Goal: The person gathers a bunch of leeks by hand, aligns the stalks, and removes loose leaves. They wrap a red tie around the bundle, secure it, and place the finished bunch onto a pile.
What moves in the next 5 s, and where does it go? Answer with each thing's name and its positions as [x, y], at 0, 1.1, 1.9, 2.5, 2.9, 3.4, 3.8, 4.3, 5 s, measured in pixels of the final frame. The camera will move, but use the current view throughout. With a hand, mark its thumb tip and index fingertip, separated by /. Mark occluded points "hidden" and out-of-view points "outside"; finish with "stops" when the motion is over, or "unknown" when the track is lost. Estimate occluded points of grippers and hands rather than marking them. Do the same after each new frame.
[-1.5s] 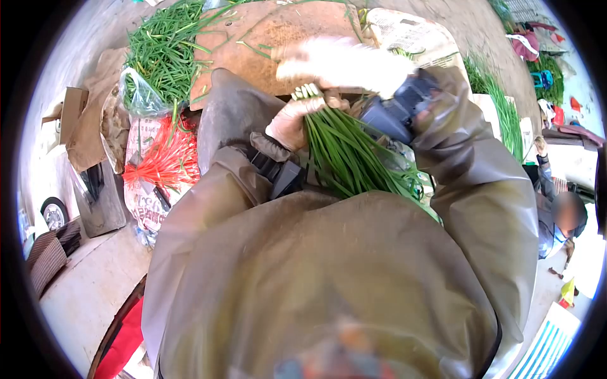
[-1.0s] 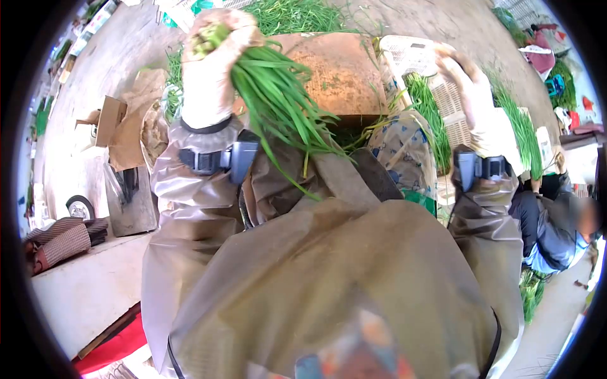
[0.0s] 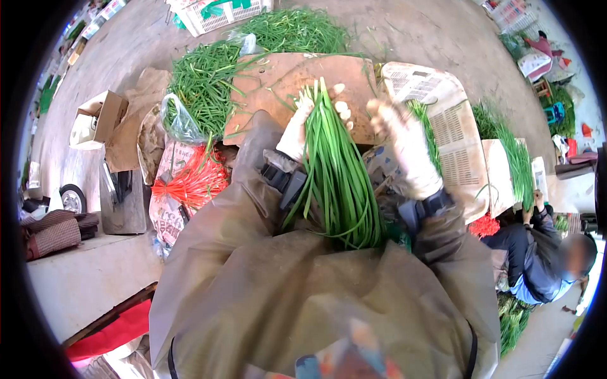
bunch of green leeks: [336, 163] [343, 168] [303, 168] [314, 184] [313, 188] [275, 145] [220, 127] [271, 128] [304, 141]
left hand: [305, 95]/[341, 88] [325, 104]/[345, 100] [244, 100]/[251, 102] [271, 109]/[280, 113] [277, 114]/[289, 118] [200, 101]/[205, 105] [133, 107]/[137, 106] [213, 67]/[218, 55] [160, 127]/[173, 122]
right hand: [382, 107]/[372, 105] [299, 85]/[294, 90] [305, 137]/[312, 127] [304, 86]/[314, 73] [311, 81]/[308, 68] [301, 142]/[298, 136] [304, 181]/[309, 175] [420, 138]/[419, 131] [291, 149]/[295, 118]

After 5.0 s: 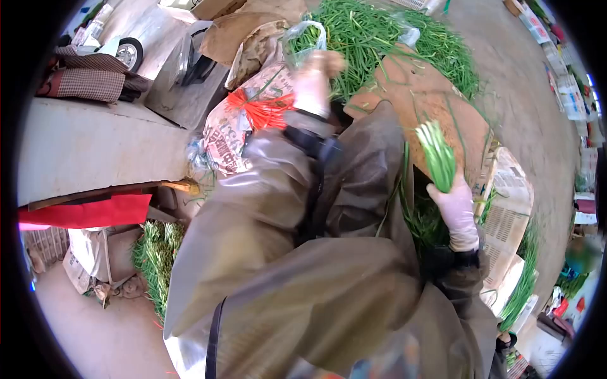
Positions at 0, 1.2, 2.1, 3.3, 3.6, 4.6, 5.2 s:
bunch of green leeks: [438, 180] [483, 171] [446, 113] [441, 141] stops
red plastic tie: hidden [381, 56] [401, 85] [413, 96] stops
bunch of green leeks: hidden hidden hidden [471, 195] [463, 184] [494, 189] [558, 254]
left hand: [319, 53]/[335, 60] [438, 81]/[436, 74] [426, 107]/[434, 104] [474, 162]/[486, 153] [473, 161]/[485, 152] [476, 161]/[487, 151] [533, 215]/[551, 183]
right hand: [431, 182]/[449, 158] [496, 145]/[499, 146] [440, 121]/[466, 121] [489, 205]/[488, 206] [471, 173]/[483, 174] [495, 185]/[504, 183] [558, 246]/[574, 243]

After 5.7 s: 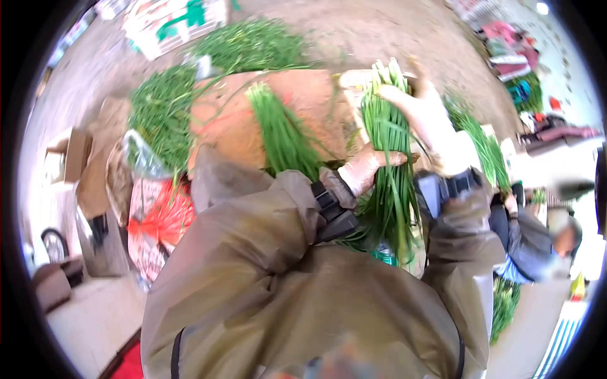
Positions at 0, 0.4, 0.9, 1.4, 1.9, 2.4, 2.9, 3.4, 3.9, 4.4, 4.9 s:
bunch of green leeks: [389, 147] [363, 125] [344, 114] [329, 142] [256, 203] [235, 228] [223, 241] [223, 246] [237, 252] [237, 243] [241, 241]
left hand: [401, 153]/[409, 137] [350, 106]/[372, 110] [332, 104]/[357, 103] [325, 194]/[330, 181] [244, 270]/[246, 251] [224, 286]/[219, 254] [206, 272]/[198, 252] [193, 259]/[196, 236] [195, 263]/[208, 239] [196, 261]/[208, 235] [209, 255]/[220, 228]
right hand: [395, 85]/[416, 60] [381, 157]/[386, 117] [361, 125]/[364, 111] [349, 122]/[348, 109] [404, 101]/[390, 94] [337, 158]/[345, 148] [321, 169]/[330, 163] [296, 205]/[295, 207] [290, 225]/[285, 221] [288, 220]/[284, 207] [345, 183]/[351, 177]

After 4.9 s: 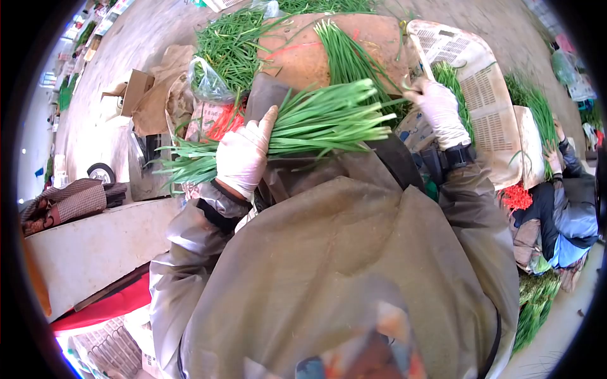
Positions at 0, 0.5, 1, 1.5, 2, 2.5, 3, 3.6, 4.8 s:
bunch of green leeks: [292, 128] [287, 129] [291, 130] [309, 117] [301, 117] [310, 129] [300, 121] [323, 132] [293, 112]
left hand: [255, 135]/[272, 103] [251, 138]/[268, 105] [258, 146]/[269, 111] [280, 174]/[284, 160] [289, 176]/[292, 166] [294, 187]/[297, 178] [283, 187]/[288, 181] [307, 194]/[318, 171] [277, 170]/[283, 173]
right hand: [407, 93]/[413, 91] [358, 124]/[339, 112] [405, 83]/[394, 85] [390, 73]/[383, 72] [369, 82]/[364, 67] [430, 64]/[424, 63] [405, 89]/[407, 80] [384, 80]/[390, 77] [414, 86]/[404, 93]

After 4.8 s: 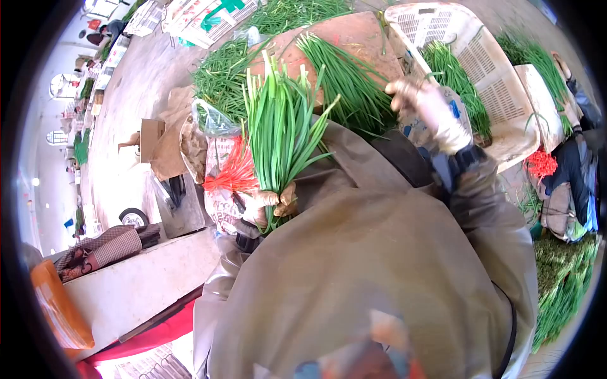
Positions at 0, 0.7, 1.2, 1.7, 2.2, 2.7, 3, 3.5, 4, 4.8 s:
bunch of green leeks: [281, 140] [314, 98] [442, 66] [360, 104] [356, 102] [350, 103] [347, 116] [352, 122] [362, 120] [363, 128]
left hand: [276, 198]/[285, 198] [333, 144]/[327, 135] [292, 90]/[278, 63] [308, 65]/[335, 52] [310, 54]/[341, 45] [305, 59]/[332, 39] [306, 70]/[330, 55] [314, 77]/[344, 55] [322, 79]/[340, 64] [333, 77]/[342, 68]
right hand: [394, 80]/[388, 90] [299, 126]/[299, 110] [433, 94]/[424, 73] [384, 111]/[385, 94] [312, 27]/[308, 12] [310, 17]/[314, 13] [350, 52]/[348, 44] [347, 30]/[355, 21] [343, 67]/[344, 62] [336, 69]/[337, 66]

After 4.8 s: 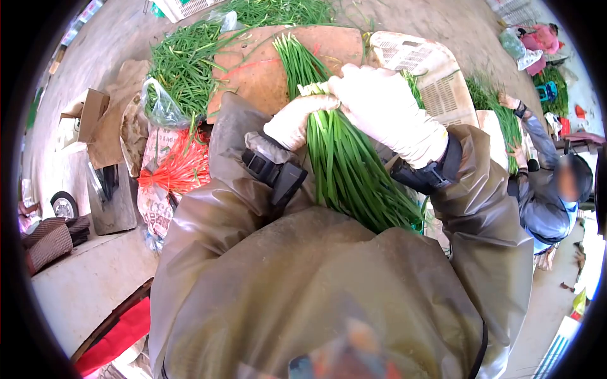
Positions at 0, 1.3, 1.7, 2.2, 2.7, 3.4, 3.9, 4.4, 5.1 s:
bunch of green leeks: [348, 159] [332, 178] [339, 173] [345, 190] [340, 177] [349, 158] [354, 147] [352, 123] [257, 119]
left hand: [332, 98]/[340, 90] [287, 121]/[305, 118] [288, 116]/[308, 110] [289, 129]/[303, 129] [323, 111]/[335, 106] [330, 105]/[343, 106] [317, 103]/[330, 105] [318, 83]/[330, 87] [146, 69]/[151, 48]
right hand: [342, 93]/[344, 90] [338, 111]/[342, 105] [344, 124]/[339, 112] [385, 95]/[383, 81] [372, 98]/[375, 92] [370, 104]/[370, 98] [366, 68]/[361, 76] [330, 21]/[327, 31] [435, 106]/[428, 97]

